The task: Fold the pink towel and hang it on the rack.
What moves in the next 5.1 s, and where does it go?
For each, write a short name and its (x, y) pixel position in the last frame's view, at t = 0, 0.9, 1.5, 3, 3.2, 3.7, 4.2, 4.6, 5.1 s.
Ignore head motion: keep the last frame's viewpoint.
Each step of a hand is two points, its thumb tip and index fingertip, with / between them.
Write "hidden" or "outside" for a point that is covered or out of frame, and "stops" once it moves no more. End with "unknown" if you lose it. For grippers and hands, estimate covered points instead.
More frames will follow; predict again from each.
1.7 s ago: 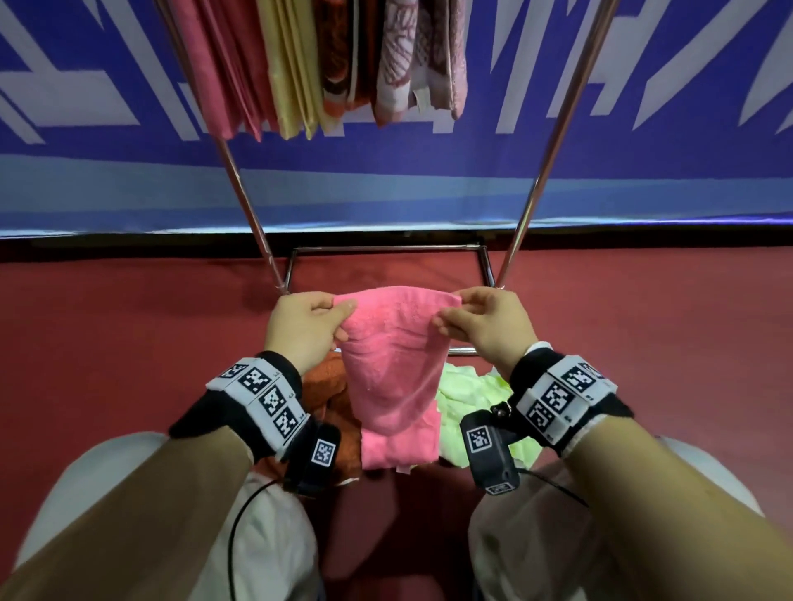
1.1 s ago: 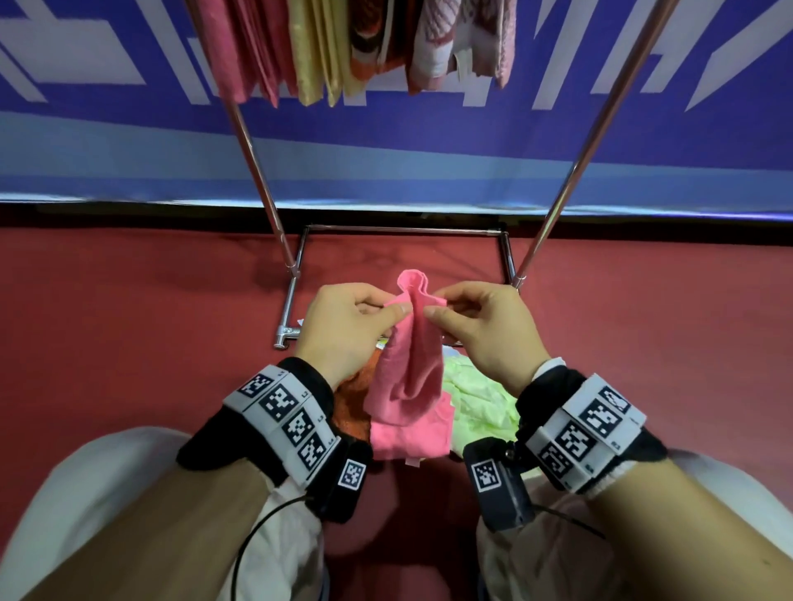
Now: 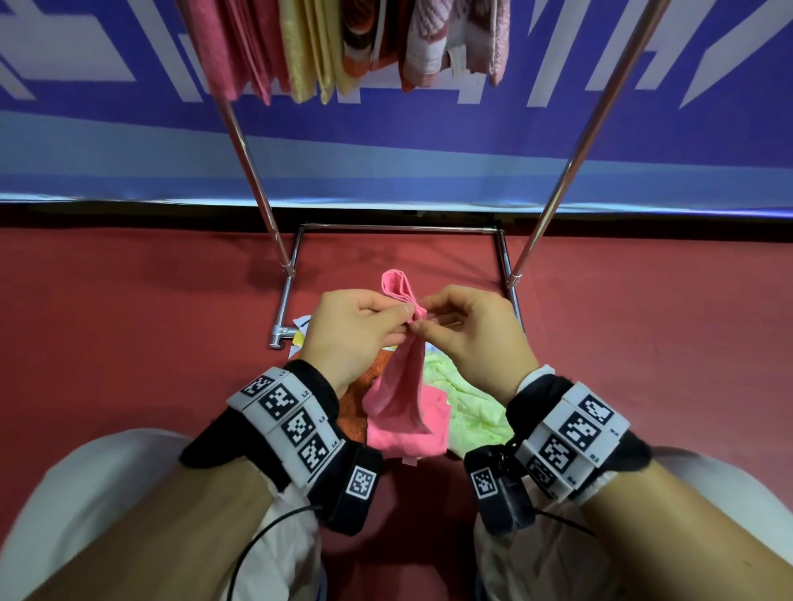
bright pink towel: (403, 382) (408, 379) (409, 359) (421, 427) (437, 443) (443, 382) (414, 356) (446, 351) (441, 365)
left hand: (407, 309)/(412, 312) (416, 322)/(393, 277) (407, 294)/(402, 285) outside (463, 211)/(458, 191) (491, 226)/(490, 235) (449, 275)/(441, 285) (455, 392)/(451, 367) (449, 346)/(453, 343)
right hand: (411, 325)/(416, 313) (423, 326)/(421, 317) (439, 301)/(433, 279) outside (554, 100)/(524, 97) (439, 353)/(418, 309) (417, 315)/(390, 305) (502, 254)/(452, 264) (483, 266)/(424, 279)

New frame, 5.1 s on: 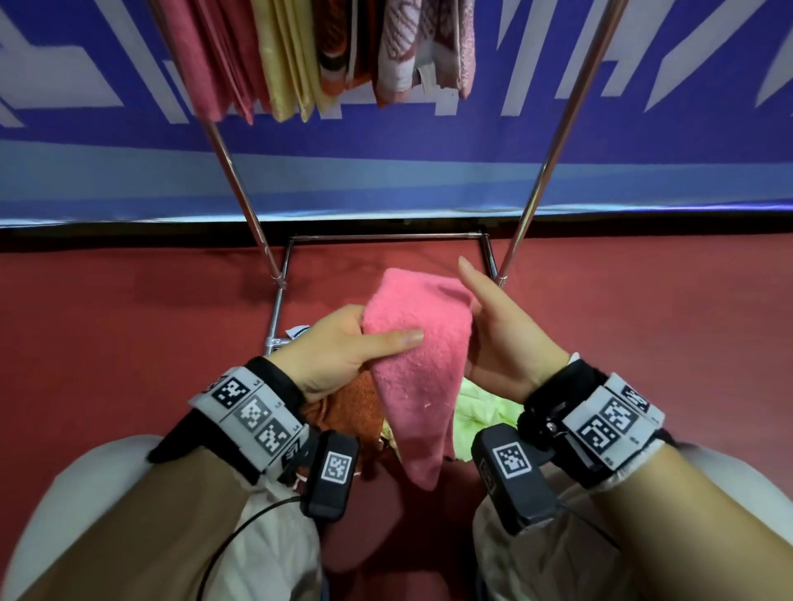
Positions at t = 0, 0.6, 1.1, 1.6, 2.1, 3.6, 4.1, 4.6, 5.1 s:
bright pink towel: (421, 359) (391, 341) (397, 350) (421, 321) (412, 341) (410, 340) (415, 335) (417, 330) (435, 334)
left hand: (427, 341)/(432, 338) (383, 283)/(406, 289) (356, 252)/(399, 284) (429, 333)/(422, 313) (414, 295)/(418, 286) (391, 275)/(388, 287) (390, 279)/(382, 295) (431, 358)/(422, 293) (438, 381)/(437, 349)
right hand: (455, 265)/(403, 281) (366, 351)/(367, 360) (413, 309)/(383, 296) (467, 245)/(401, 270) (441, 268)/(390, 275) (415, 307)/(392, 303) (445, 257)/(397, 279) (499, 228)/(409, 269) (548, 210)/(426, 253)

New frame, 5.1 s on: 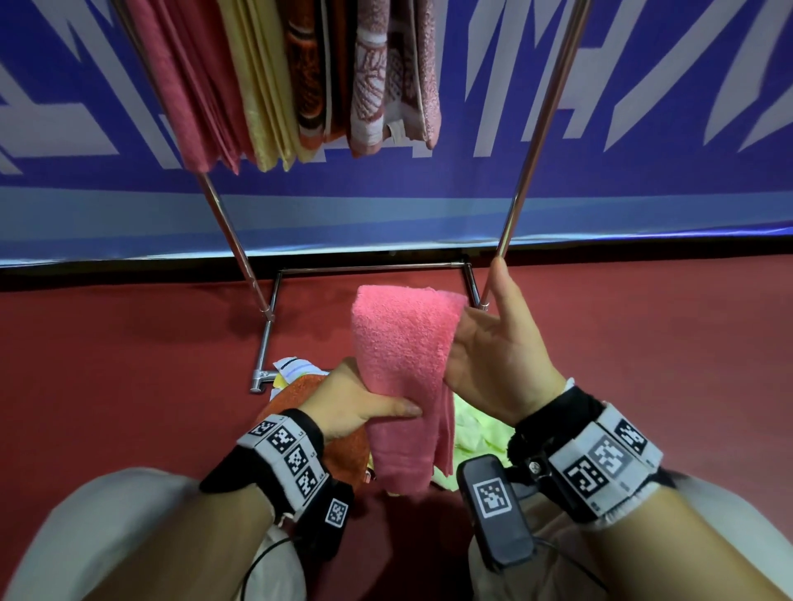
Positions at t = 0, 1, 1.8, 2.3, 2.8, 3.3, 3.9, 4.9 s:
bright pink towel: (404, 366) (398, 356) (465, 220) outside outside outside outside outside
left hand: (412, 410)/(411, 379) (400, 439)/(392, 410) (374, 168)/(392, 138) outside outside outside outside outside
right hand: (487, 257)/(393, 292) (514, 218)/(401, 252) outside/(413, 6) unknown

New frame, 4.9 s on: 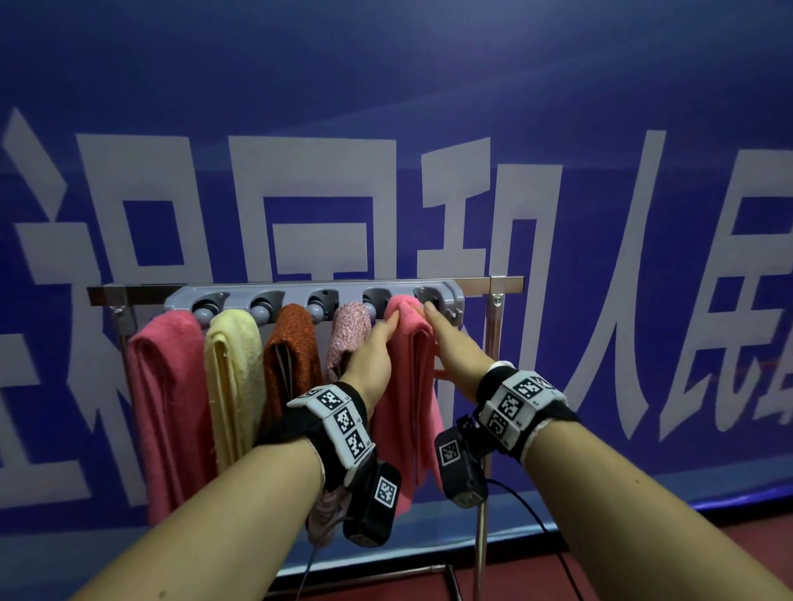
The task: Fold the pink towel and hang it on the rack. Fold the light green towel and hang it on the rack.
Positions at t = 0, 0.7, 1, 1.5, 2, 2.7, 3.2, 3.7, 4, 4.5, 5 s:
bright pink towel: (408, 384) (403, 379) (413, 386) (413, 408) (406, 450) stops
left hand: (401, 312)/(418, 318) (389, 420)/(402, 424) (402, 428)/(430, 437) (392, 476)/(418, 481) (349, 545)/(355, 547) outside outside outside outside outside outside
right hand: (424, 300)/(397, 316) (434, 396)/(403, 403) (436, 408)/(399, 452) (419, 466)/(396, 492) (424, 554)/(403, 576) outside outside outside outside outside outside

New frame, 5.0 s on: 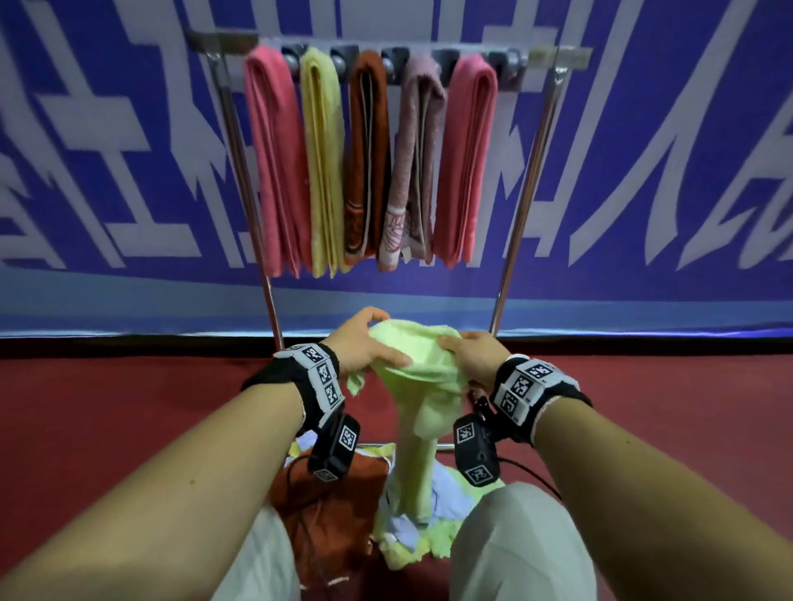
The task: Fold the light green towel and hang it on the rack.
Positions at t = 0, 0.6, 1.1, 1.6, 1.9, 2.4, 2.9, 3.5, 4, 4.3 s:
light green striped towel: (419, 403) (395, 390) (372, 444) (367, 444) (368, 444) (386, 442) (392, 451) (386, 454) stops
left hand: (411, 361)/(392, 330) (366, 271)/(353, 294) (324, 309)/(311, 329) (293, 329)/(291, 335) (274, 343)/(275, 348) (314, 348)/(322, 348) (369, 385)/(374, 387) (380, 387)/(374, 391) (384, 386)/(386, 388) (389, 386)/(387, 392)
right hand: (440, 339)/(440, 350) (378, 306)/(394, 300) (416, 318)/(436, 331) (449, 349)/(475, 362) (462, 346)/(476, 357) (470, 347)/(466, 355) (412, 387)/(417, 394) (389, 387)/(384, 393) (397, 384)/(388, 388) (390, 392)/(381, 385)

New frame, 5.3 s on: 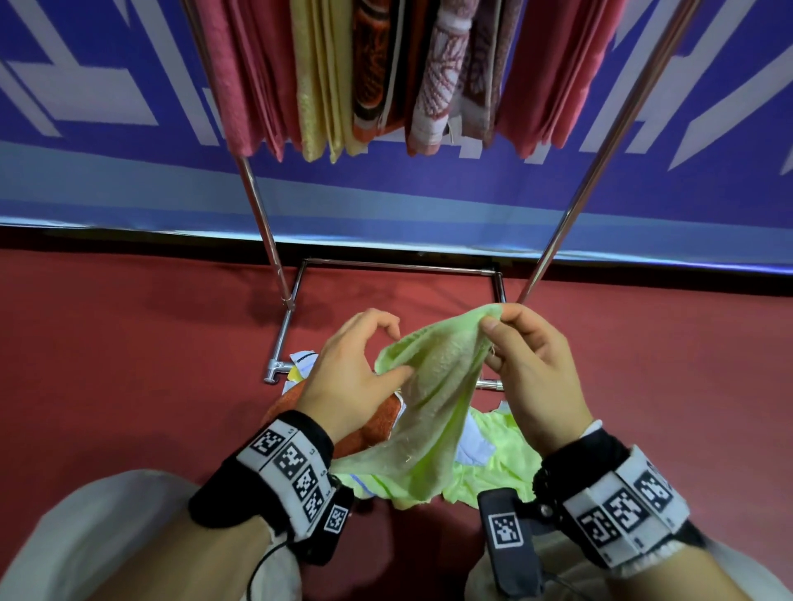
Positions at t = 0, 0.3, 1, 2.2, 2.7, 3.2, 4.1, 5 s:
light green striped towel: (431, 403) (438, 398) (444, 397) outside (394, 507) (399, 471) (401, 477) (398, 484)
left hand: (408, 371)/(400, 344) (406, 362)/(405, 347) (390, 330)/(374, 327) unknown
right hand: (482, 322)/(475, 330) (488, 321)/(482, 329) (517, 302)/(506, 310) (781, 173)/(758, 219) (502, 339)/(507, 364) (477, 376)/(476, 395) (415, 397)/(409, 403) (396, 414)/(401, 404)

